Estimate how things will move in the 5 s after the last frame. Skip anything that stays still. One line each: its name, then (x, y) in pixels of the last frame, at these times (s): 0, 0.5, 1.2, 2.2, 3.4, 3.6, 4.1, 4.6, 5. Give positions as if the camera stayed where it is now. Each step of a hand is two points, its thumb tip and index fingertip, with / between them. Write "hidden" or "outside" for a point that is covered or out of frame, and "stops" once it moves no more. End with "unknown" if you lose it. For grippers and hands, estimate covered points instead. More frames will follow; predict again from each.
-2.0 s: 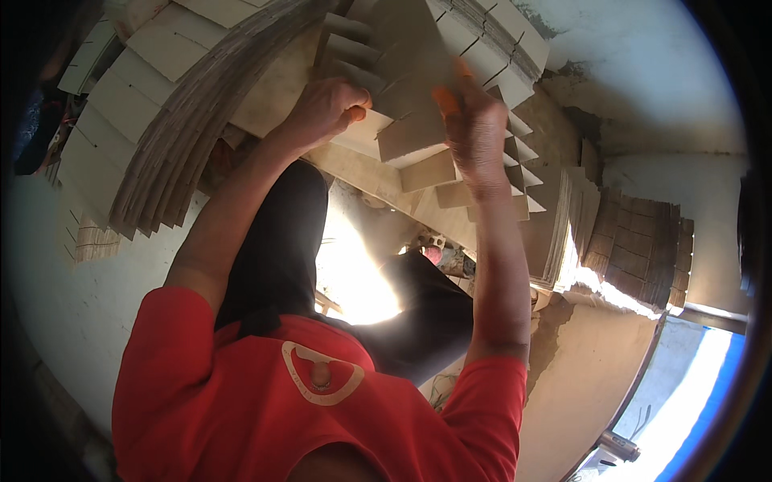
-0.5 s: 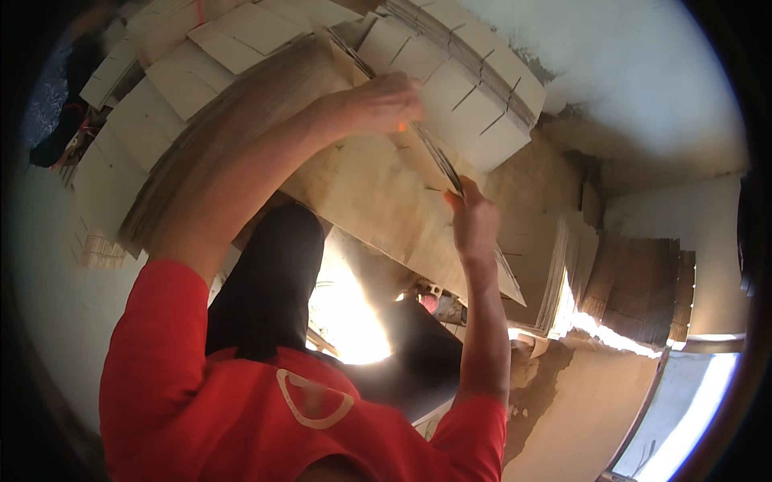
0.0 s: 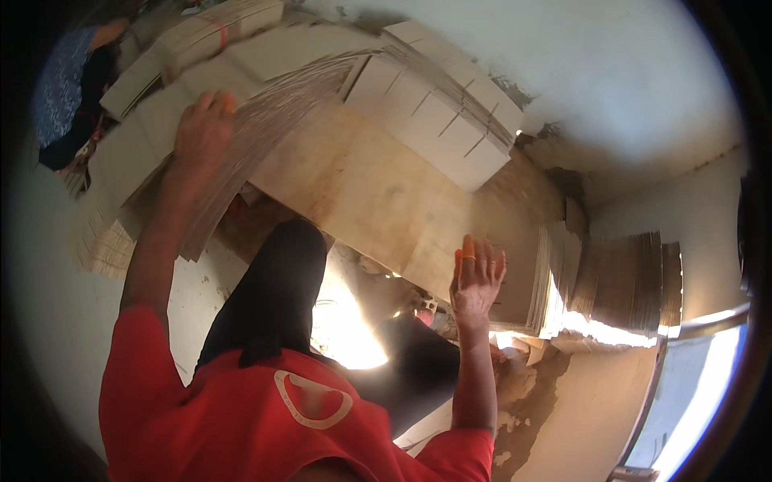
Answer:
thick bundle of long slotted cardboard strips: (456, 72) (456, 72) (480, 104) (488, 116) (465, 128) (465, 128) (452, 133) (443, 132) (443, 132)
thin bundle of long slotted cardboard strips: hidden hidden hidden hidden (484, 105) (484, 105) (484, 105) (474, 103) (499, 101)
left hand: (223, 124)/(229, 106) (380, 96)/(378, 77) (444, 58)/(429, 64) (438, 58)/(432, 59) (479, 140)/(471, 95) (474, 127)/(476, 86) (465, 136)/(462, 115) stops
right hand: (463, 253)/(472, 238) (506, 176)/(515, 173) (515, 132)/(517, 138) (535, 151)/(541, 144) (545, 166)/(554, 174) (529, 142)/(543, 145) (530, 149)/(535, 152) (520, 134)/(519, 134) (529, 118)/(524, 114)

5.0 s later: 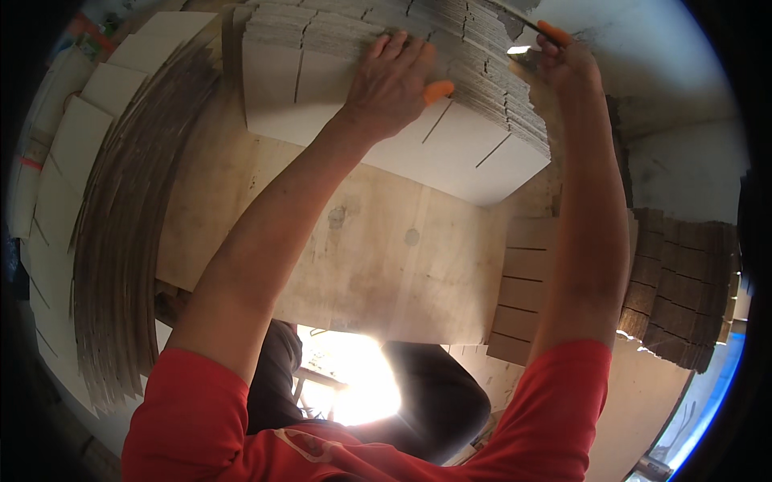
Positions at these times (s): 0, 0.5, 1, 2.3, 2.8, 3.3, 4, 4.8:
thin bundle of long slotted cardboard strips: (495, 8) (474, 149) (449, 171) hidden hidden hidden hidden hidden
small bunch of short slotted cardboard sheets: hidden hidden hidden (468, 358) (468, 358) (465, 356) (483, 369) (519, 445)
left hand: (446, 85)/(428, 47) (428, 239)/(450, 199) (420, 191)/(430, 160) (266, 315)/(259, 292) (260, 316)/(253, 294) (264, 317)/(255, 293) (279, 312)/(270, 290) (282, 331)/(283, 312)
right hand: (548, 31)/(538, 25) (659, 226)/(657, 203) (576, 199)/(563, 183) (570, 368)/(578, 365) (427, 361)/(422, 369) (426, 361)/(417, 364) (433, 377)/(456, 374) (491, 437)/(512, 440)

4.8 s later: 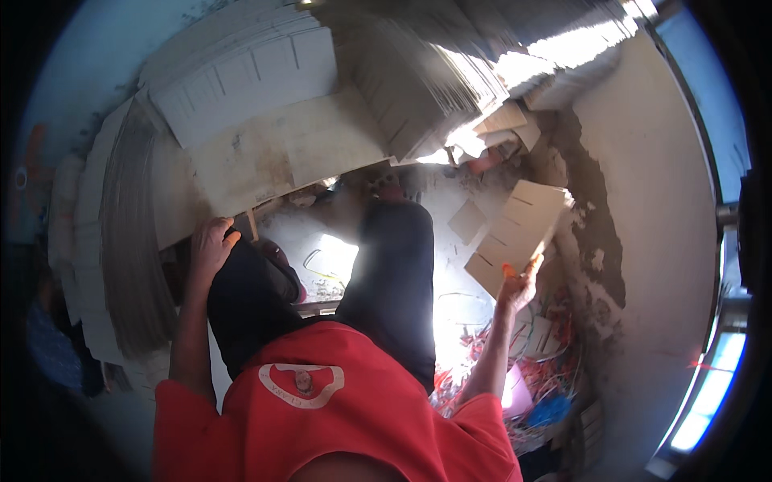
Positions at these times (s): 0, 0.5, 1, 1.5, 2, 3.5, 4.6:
small bunch of short slotted cardboard sheets: (519, 237) (402, 73) (368, 91) hidden hidden hidden hidden
short slotted cardboard sheet: hidden hidden hidden (377, 95) (384, 63) (324, 5) (303, 21)
long slotted cardboard strip: hidden (248, 88) (248, 88) (248, 88) (248, 88) (244, 82) (225, 107)
left hand: (236, 235)/(229, 221) (240, 231)/(232, 218) (239, 234)/(230, 219) (237, 235)/(229, 218) (238, 235)/(229, 218) (255, 55)/(253, 54) (271, 76)/(273, 75)
right hand: (510, 265)/(538, 257) (436, 112)/(458, 63) (398, 111)/(417, 68) (411, 97)/(426, 89) (441, 81)/(439, 74) (346, 27)/(357, 4) (327, 36)/(332, 12)

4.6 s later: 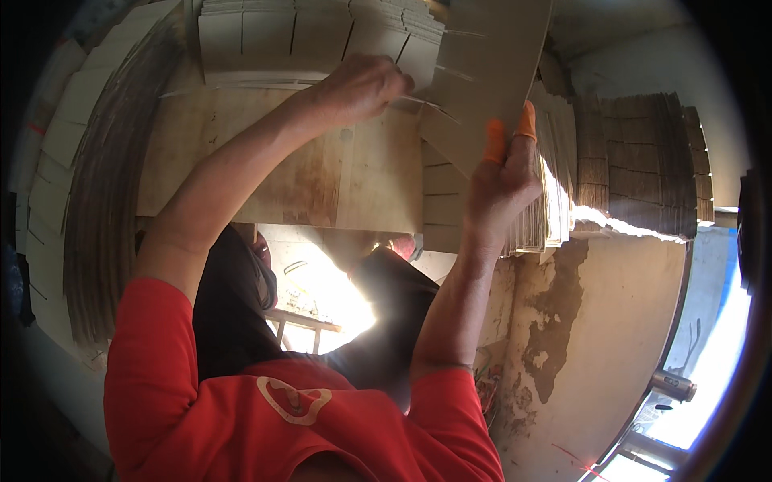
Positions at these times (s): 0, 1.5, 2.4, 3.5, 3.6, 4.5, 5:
short slotted cardboard sheet: (485, 78) (461, 47) (458, 58) (444, 72) (447, 73) (443, 59) (449, 58)
long slotted cardboard strip: (302, 89) (344, 157) (334, 169) (329, 177) (330, 177) (333, 180) (330, 185)
long slotted cardboard strip: (320, 46) (307, 48) (304, 60) (298, 79) (299, 80) (334, 129) (332, 131)
long slotted cardboard strip: hidden hidden hidden (310, 38) (310, 38) (303, 47) (299, 55)
left hand: (382, 90)/(388, 92) (363, 36)/(376, 21) (380, 57)/(387, 59) (390, 99)/(393, 99) (391, 103)/(394, 103) (364, 41)/(382, 21) (365, 36)/(373, 35)
right hand: (499, 122)/(525, 103) (461, 130)/(469, 126) (462, 132)/(467, 136) (445, 137)/(469, 105) (444, 137)/(468, 106) (439, 134)/(458, 113) (444, 136)/(466, 109)

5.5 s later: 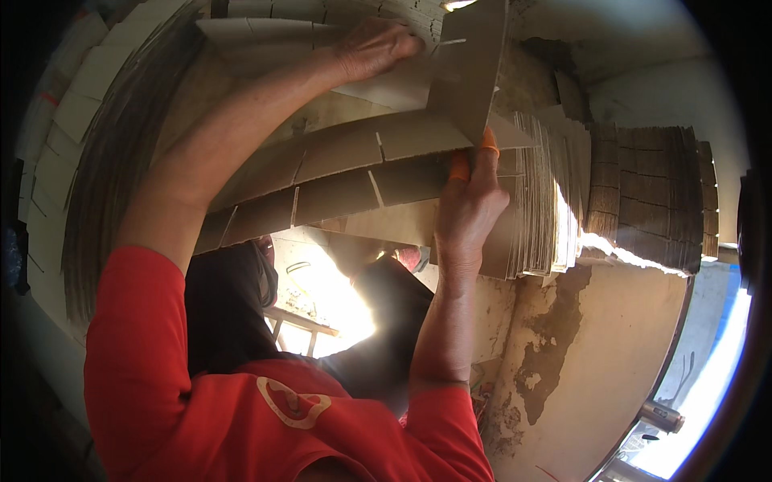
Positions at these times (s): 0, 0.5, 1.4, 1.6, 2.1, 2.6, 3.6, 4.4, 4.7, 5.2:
short slotted cardboard sheet: (468, 78) (457, 94) (472, 99) (468, 95) (457, 100) (440, 130) (435, 167) (404, 246) stops
long slotted cardboard strip: (341, 193) (337, 187) (348, 198) (343, 198) (337, 197) (331, 198) (321, 192) (309, 200) (309, 200) (296, 195)
long slotted cardboard strip: (350, 145) (348, 150) (356, 158) (349, 157) (344, 157) (331, 171) (320, 147) (305, 141) (265, 132) (265, 132)
long slotted cardboard strip: (323, 58) (334, 86) (368, 117) (361, 117) (352, 120) (337, 142) (318, 104) (264, 100) stops
long slotted cardboard strip: hidden (335, 33) (334, 46) (327, 49) (332, 62) (337, 93) (312, 65) (236, 78) stops
short slotted cardboard sheet: hidden hidden hidden hidden hidden (490, 201) (493, 194) (502, 185) (516, 184) (448, 121)
left hand: (400, 50)/(408, 53) (423, 100)/(429, 89) (389, 36)/(404, 27) (397, 38)/(400, 33) (393, 54)/(409, 50) (382, 72)/(388, 63) (252, 79)/(256, 74) (250, 140)/(253, 131) (262, 169)/(268, 137) (303, 187)/(306, 170)
right hand: (468, 154)/(488, 127) (455, 161)/(468, 138) (462, 163)/(480, 140) (458, 164)/(478, 140) (454, 169)/(475, 143) (446, 189)/(452, 163) (496, 222)/(523, 210) (529, 218)/(535, 223) (549, 213)/(549, 219) (515, 162)/(545, 119)

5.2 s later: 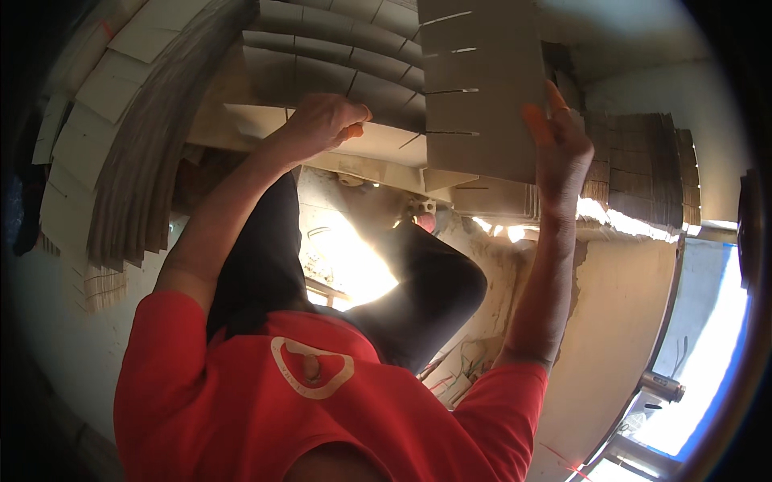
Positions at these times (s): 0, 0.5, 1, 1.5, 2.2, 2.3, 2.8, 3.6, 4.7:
long slotted cardboard strip: (356, 136) (356, 135) (360, 132) (358, 133) (364, 128) (357, 128) (370, 132) (347, 126) (336, 120)
short slotted cardboard sheet: (482, 87) (469, 84) (462, 79) (439, 88) (415, 110) stops
short slotted cardboard sheet: hidden hidden hidden hidden (510, 154) (510, 154) (506, 159) (420, 55) (360, 69)
left hand: (360, 132)/(364, 118) (360, 119)/(362, 119) (364, 117)/(367, 111) (365, 119)/(369, 113) (367, 117)/(371, 108) (366, 118)/(372, 102) (331, 116)/(337, 92) (331, 113)/(331, 105) (333, 105)/(334, 99)
right hand: (530, 113)/(549, 87) (512, 103)/(530, 76) (500, 91)/(508, 63) (471, 98)/(474, 84) (430, 113)/(435, 109) (471, 118)/(474, 112) (520, 175)/(535, 171) (458, 75)/(480, 36) (381, 91)/(388, 52)

